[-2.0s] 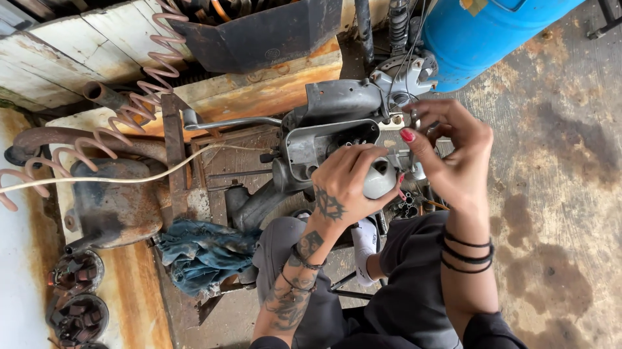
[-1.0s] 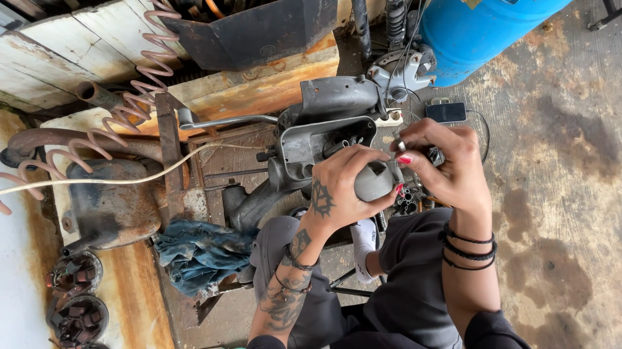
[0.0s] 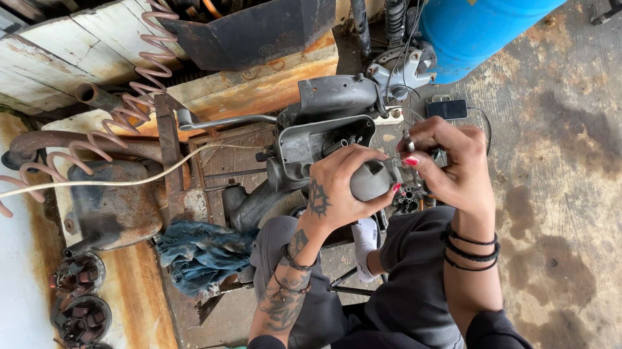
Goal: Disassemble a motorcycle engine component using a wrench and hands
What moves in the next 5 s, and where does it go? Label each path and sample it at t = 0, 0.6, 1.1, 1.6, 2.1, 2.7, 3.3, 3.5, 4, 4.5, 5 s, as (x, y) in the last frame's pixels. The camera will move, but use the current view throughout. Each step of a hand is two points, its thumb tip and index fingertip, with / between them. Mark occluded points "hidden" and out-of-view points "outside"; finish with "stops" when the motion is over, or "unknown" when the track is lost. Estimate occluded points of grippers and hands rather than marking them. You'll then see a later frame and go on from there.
grey metal carburetor-like engine component: (375, 180) (375, 181) (375, 180) (375, 182) (376, 184) (324, 165) (337, 167) stops
silver combination wrench: (411, 151) (415, 151) (405, 159) (416, 154) (426, 136) (439, 138) (437, 136) (432, 140) (435, 151) stops
left hand: (395, 188)/(386, 159) (395, 188)/(385, 160) (394, 188)/(386, 159) (396, 188)/(388, 160) (401, 190)/(390, 161) (341, 159)/(324, 141) (351, 171)/(344, 148) stops
right hand: (400, 155)/(404, 150) (406, 154)/(408, 149) (397, 168)/(398, 159) (406, 156)/(410, 152) (421, 107)/(418, 120) (453, 109)/(455, 100) (450, 128)/(456, 115) (447, 134)/(454, 122) (447, 149)/(467, 139) (447, 153)/(466, 138) (445, 159)/(463, 144)

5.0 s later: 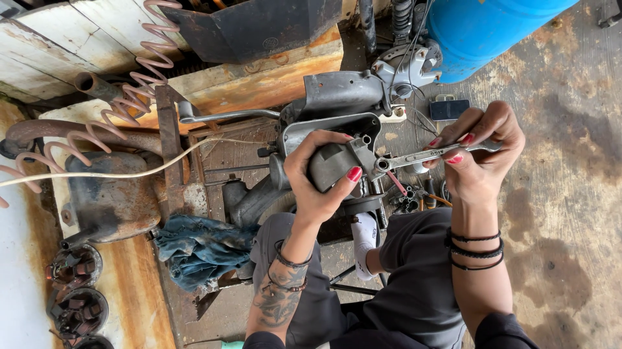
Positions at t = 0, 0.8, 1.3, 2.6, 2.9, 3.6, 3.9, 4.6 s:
grey metal carburetor-like engine component: (339, 165) (338, 165) (335, 164) (383, 187) (391, 191) (393, 189) (395, 195) (323, 160)
silver combination wrench: (438, 154) (441, 158) (446, 168) (437, 173) (448, 150) (443, 132) (450, 136) (433, 140)
left hand: (355, 167)/(347, 145) (353, 167)/(347, 145) (352, 165)/(341, 143) (408, 186)/(395, 159) (416, 195)/(404, 165) (415, 183)/(400, 161) (420, 193)/(406, 167) (346, 155)/(325, 137)
right hand: (452, 159)/(470, 143) (456, 161)/(479, 150) (455, 173)/(484, 165) (398, 173)/(421, 173) (414, 147)/(441, 161) (425, 114)/(427, 126) (435, 109)/(435, 129) (467, 122)/(462, 133)

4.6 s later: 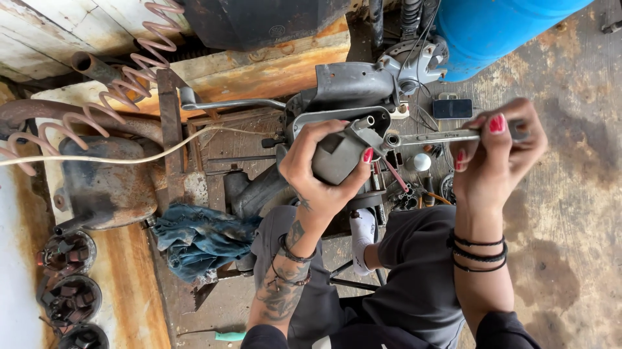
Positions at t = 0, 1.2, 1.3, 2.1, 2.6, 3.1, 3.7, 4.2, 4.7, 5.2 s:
grey metal carburetor-like engine component: (343, 153) (400, 189) (401, 188) (398, 179) (399, 177) (399, 180) (357, 158) (362, 171) (372, 180) (363, 160)
silver combination wrench: (454, 137) (464, 178) (467, 176) (452, 145) (442, 139) (450, 146) (466, 124) (449, 167) (452, 179) (444, 169)
left hand: (368, 149)/(345, 129) (419, 192)/(414, 166) (421, 192)/(415, 165) (414, 187)/(408, 158) (413, 186)/(404, 156) (415, 188)/(409, 159) (378, 158)/(366, 141) (372, 174)/(369, 154) (389, 188)/(387, 164) (383, 153)/(364, 137)
right hand: (493, 120)/(485, 131) (423, 184)/(459, 192) (427, 178)/(462, 187) (432, 122)/(416, 153) (433, 98)/(420, 139) (439, 114)/(439, 145) (464, 127)/(443, 123) (430, 176)/(421, 162) (411, 187)/(413, 184) (413, 160)/(420, 170)

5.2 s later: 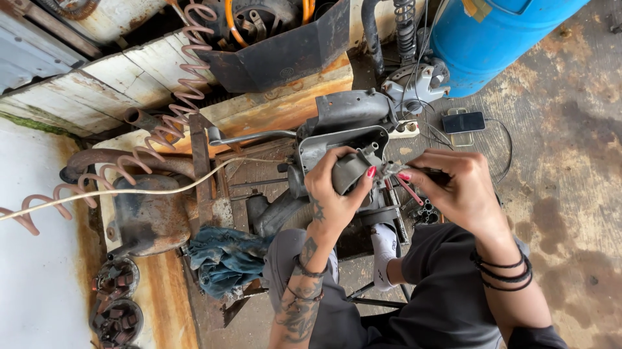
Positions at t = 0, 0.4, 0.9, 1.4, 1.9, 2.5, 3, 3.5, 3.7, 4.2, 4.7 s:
grey metal carburetor-like engine component: (356, 172) (350, 169) (373, 189) (368, 174) (367, 172) (369, 189) (366, 195) (367, 188) (363, 188) (369, 203) (371, 204)
silver combination wrench: (428, 174) (455, 153) (441, 176) (433, 158) (433, 161) (432, 162) (432, 163) (426, 160) (425, 161) (454, 142) (429, 167)
left hand: (372, 164)/(355, 152) (367, 166)/(355, 153) (390, 199)/(391, 175) (383, 165)/(373, 155) (383, 160)/(368, 153) (364, 152)/(381, 159) (373, 177)/(365, 165) (375, 172)/(373, 165) (362, 167)/(368, 164) (368, 177)/(380, 173) (373, 182)/(376, 172)
right hand: (399, 168)/(408, 176) (432, 152)/(439, 157) (408, 187)/(418, 179) (402, 163)/(412, 167) (405, 160)/(416, 163) (424, 135)/(428, 147) (405, 163)/(411, 167) (401, 161)/(409, 173) (402, 162)/(409, 172) (439, 147)/(434, 149) (402, 169)/(409, 174)

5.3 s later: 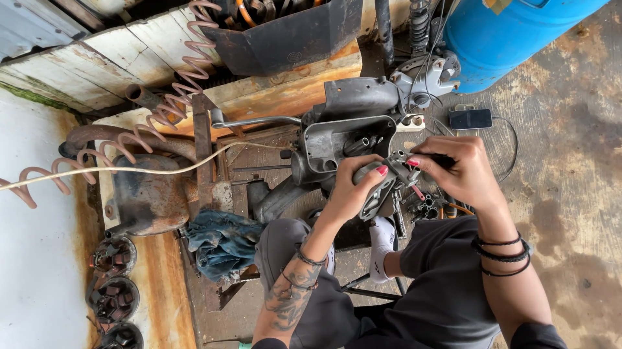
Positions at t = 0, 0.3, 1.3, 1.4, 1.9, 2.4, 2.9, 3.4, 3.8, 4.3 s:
grey metal carburetor-like engine component: (378, 186) (378, 186) (351, 151) (354, 152) (401, 170) (400, 170) (405, 169) (408, 167) (406, 171) (411, 161)
silver combination wrench: (433, 160) (431, 162) (397, 155) (394, 154) (446, 148) (445, 150) (449, 148) (449, 139) (448, 142) (456, 132)
left hand: (392, 174)/(393, 169) (378, 171)/(386, 167) (321, 135)/(326, 130) (311, 137)/(327, 126) (358, 145)/(365, 136) (357, 142)/(361, 144) (366, 140)/(364, 125) (368, 141)/(371, 138) (365, 145)/(366, 146) (364, 141)/(367, 141)
right hand: (407, 154)/(412, 162) (404, 150)/(410, 164) (375, 167)/(388, 145) (380, 156)/(385, 144) (429, 144)/(426, 146) (427, 147)/(425, 149) (433, 143)/(429, 151) (434, 137)/(432, 152) (432, 138)/(431, 153) (442, 126)/(435, 144)

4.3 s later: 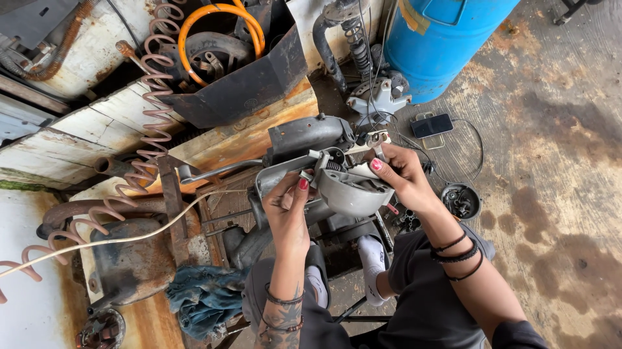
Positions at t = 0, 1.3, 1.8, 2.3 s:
grey metal carburetor-like engine component: (351, 189) (344, 191) (343, 198) (334, 202)
silver combination wrench: (382, 157) (376, 162) (370, 167) (365, 173)
left hand: (306, 179)/(310, 178) (301, 177)/(307, 174) (306, 184)/(315, 182) (295, 190)/(302, 190)
right hand: (368, 154)/(367, 170) (361, 160)/(365, 173) (357, 168)/(359, 178) (353, 174)/(366, 182)

